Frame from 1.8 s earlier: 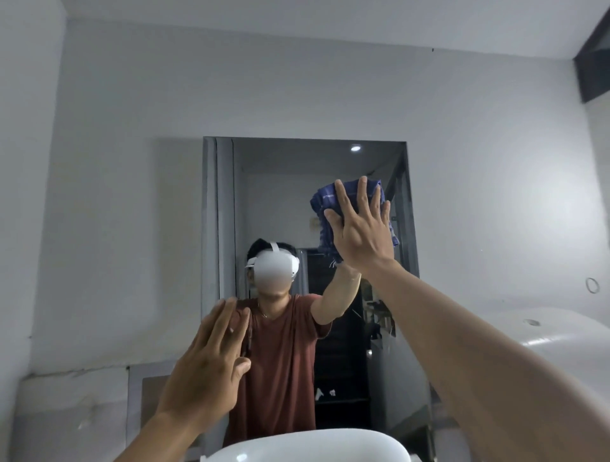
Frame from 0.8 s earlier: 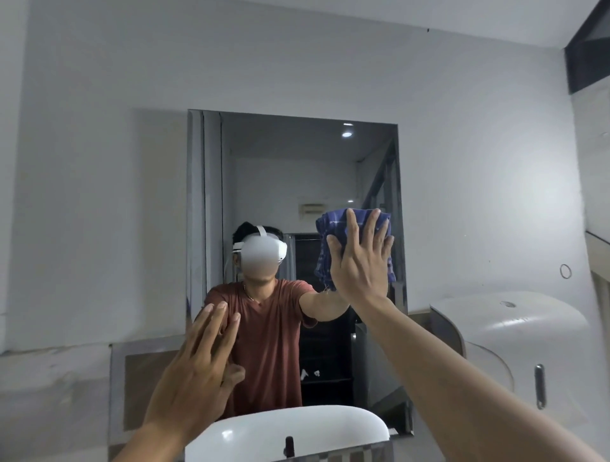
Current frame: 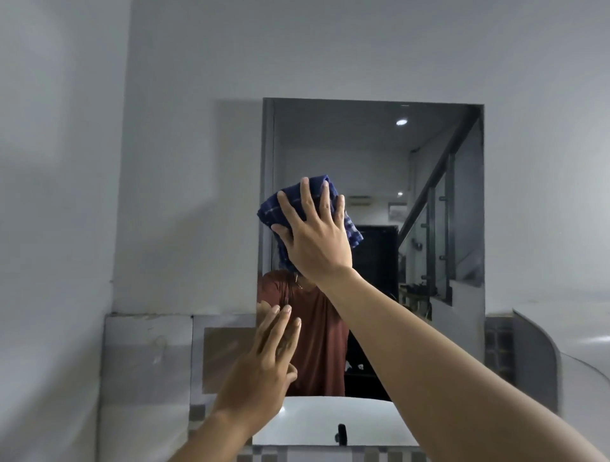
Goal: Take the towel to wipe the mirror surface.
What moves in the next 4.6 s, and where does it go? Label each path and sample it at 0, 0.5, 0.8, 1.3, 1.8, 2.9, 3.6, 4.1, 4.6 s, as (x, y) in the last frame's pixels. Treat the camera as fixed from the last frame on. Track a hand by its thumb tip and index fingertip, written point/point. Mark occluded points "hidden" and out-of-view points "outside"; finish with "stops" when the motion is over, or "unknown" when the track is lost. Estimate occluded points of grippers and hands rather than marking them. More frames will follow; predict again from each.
blue plaid towel: (308, 221) (326, 274) (359, 275) (384, 266) (443, 255) (388, 307) (290, 330) (349, 344) (424, 313)
left hand: (296, 379)/(293, 324) (297, 384)/(295, 318) (306, 360)/(294, 328) (299, 294)/(297, 232) (307, 303)/(306, 235) (308, 250)/(318, 200) (306, 249)/(317, 200) (299, 295)/(305, 251) (294, 291)/(309, 252)
right hand: (279, 224)/(286, 197) (301, 286)/(295, 252) (331, 283)/(337, 246) (357, 269)/(368, 233) (423, 245)/(444, 218) (360, 302)/(380, 272) (271, 346)/(265, 311) (325, 358)/(326, 321) (403, 310)/(417, 276)

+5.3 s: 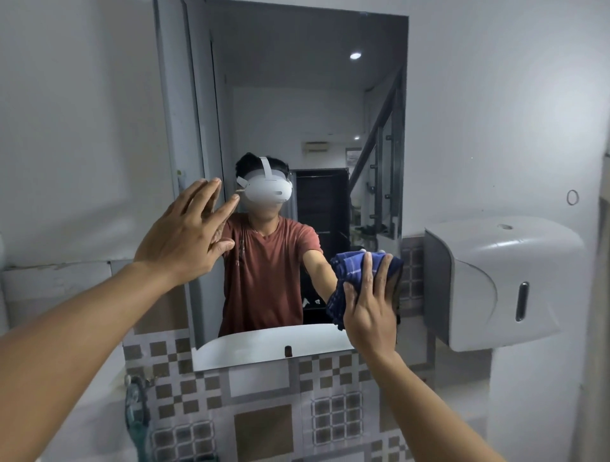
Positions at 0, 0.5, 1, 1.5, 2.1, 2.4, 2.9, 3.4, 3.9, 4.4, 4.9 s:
blue plaid towel: (363, 286) (325, 283) (242, 301) (258, 326) (341, 308) (367, 318) (350, 348) (297, 342) (239, 343) (222, 395) (205, 410)
left hand: (229, 245)/(230, 195) (231, 244)/(231, 187) (223, 235)/(228, 190) (225, 238)/(232, 198) (238, 270)/(235, 217) (238, 272)/(234, 217) (239, 267)/(233, 217) (231, 260)/(229, 212) (229, 261)/(225, 212) (228, 264)/(227, 212) (176, 303)/(193, 279)
right hand: (350, 282)/(368, 252) (303, 281)/(325, 254) (218, 315)/(222, 280) (237, 345)/(232, 313) (327, 314)/(341, 280) (347, 317)/(372, 286) (330, 354)/(348, 321) (276, 361)/(272, 329) (222, 370)/(204, 339) (212, 417)/(189, 409) (199, 381)/(198, 377)

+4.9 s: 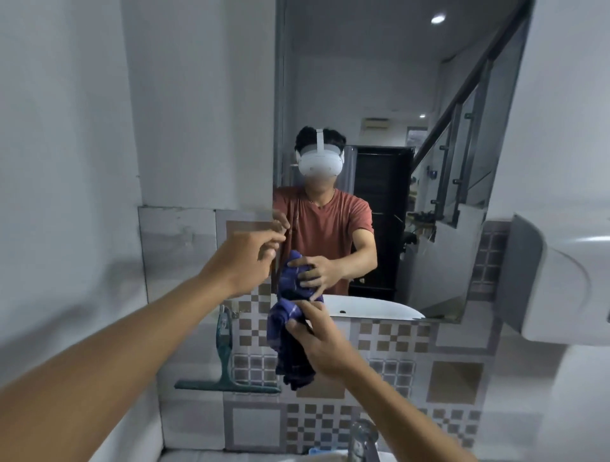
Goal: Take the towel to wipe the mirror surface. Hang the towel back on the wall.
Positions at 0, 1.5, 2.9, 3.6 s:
blue plaid towel: (290, 341) (185, 231) (184, 240) (185, 239)
left hand: (272, 251)/(285, 234) (162, 197)/(167, 196) (160, 220)/(171, 208) (162, 212)/(179, 206)
right hand: (286, 317)/(284, 315) (209, 213)/(195, 199) (204, 238)/(183, 215) (207, 225)/(186, 207)

